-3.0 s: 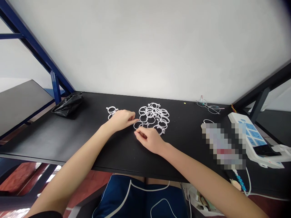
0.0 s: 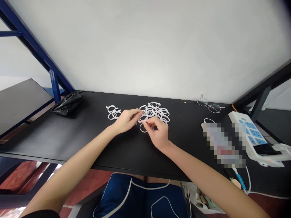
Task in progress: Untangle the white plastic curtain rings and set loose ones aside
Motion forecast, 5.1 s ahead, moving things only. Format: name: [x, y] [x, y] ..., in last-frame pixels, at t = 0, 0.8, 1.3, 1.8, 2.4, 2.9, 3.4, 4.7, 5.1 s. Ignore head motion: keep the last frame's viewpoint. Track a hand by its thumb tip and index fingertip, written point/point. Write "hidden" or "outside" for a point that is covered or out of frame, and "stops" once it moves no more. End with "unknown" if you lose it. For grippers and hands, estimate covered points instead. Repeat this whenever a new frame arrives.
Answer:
white plastic curtain ring: [142, 119] [142, 120] [141, 119] [138, 118] [136, 118] [136, 117] [137, 117] [137, 118] [136, 124]
left hand: [142, 114]/[144, 115] [145, 117]/[147, 121] [146, 121]/[147, 118] [144, 118]/[141, 123] [141, 119]/[139, 123] [143, 118]/[140, 120] [143, 117]/[142, 118] [144, 120]/[142, 120] [145, 121]/[142, 125]
right hand: [145, 122]/[146, 126] [147, 121]/[148, 124] [148, 122]/[148, 122] [144, 123]/[147, 129] [144, 123]/[148, 130] [144, 123]/[146, 130] [140, 126]/[144, 132] [140, 126]/[142, 132] [143, 124]/[146, 131]

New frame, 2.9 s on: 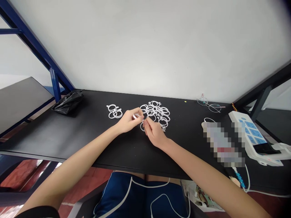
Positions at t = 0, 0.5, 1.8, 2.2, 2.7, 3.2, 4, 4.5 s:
white plastic curtain ring: [137, 116] [138, 115] [138, 117] [136, 123] hidden hidden hidden [120, 110]
left hand: [143, 117]/[141, 119] [143, 116]/[142, 117] [145, 119]/[142, 119] [145, 120]/[143, 123] [131, 110]/[128, 112] [122, 109]/[122, 109] [127, 109]/[125, 110] [140, 116]/[139, 117]
right hand: [144, 122]/[146, 129] [141, 125]/[144, 131] [141, 124]/[142, 131] [144, 123]/[146, 130] [142, 124]/[146, 132] [141, 124]/[147, 132] [143, 127]/[140, 127] [142, 129]/[138, 130]

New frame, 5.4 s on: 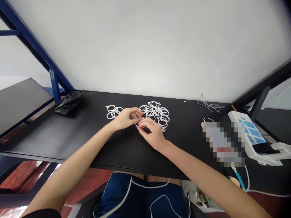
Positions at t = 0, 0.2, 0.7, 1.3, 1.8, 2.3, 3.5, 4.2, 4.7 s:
white plastic curtain ring: [140, 123] [138, 123] [135, 118] [135, 119] [135, 119] [135, 120] [136, 117] [139, 119] [139, 121]
left hand: [141, 120]/[142, 116] [139, 120]/[142, 116] [136, 117]/[143, 117] [135, 120]/[142, 117] [135, 120]/[141, 115] [135, 121]/[141, 114] [142, 116]/[141, 115] [140, 109]/[144, 120] [142, 111]/[143, 122]
right hand: [141, 126]/[139, 130] [141, 126]/[140, 131] [140, 128]/[138, 127] [143, 125]/[139, 126] [143, 126]/[139, 126] [143, 124]/[140, 125] [144, 123]/[145, 121] [142, 125]/[145, 133] [142, 128]/[141, 135]

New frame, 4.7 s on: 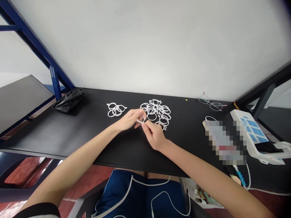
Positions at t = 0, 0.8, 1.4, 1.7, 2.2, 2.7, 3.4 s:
white plastic curtain ring: [140, 119] [140, 114] [132, 112] [130, 112] hidden hidden hidden
white plastic curtain ring: hidden hidden [144, 113] [141, 115] [140, 118] [140, 120] [142, 128]
left hand: [144, 109]/[145, 120] [147, 112]/[146, 114] [136, 113]/[134, 110] [135, 113]/[132, 113] stops
right hand: [143, 125]/[143, 133] [147, 120]/[145, 125] [139, 127]/[139, 124] [140, 128]/[139, 123] [140, 127]/[138, 123] [141, 127]/[138, 120] [138, 130]/[137, 122]

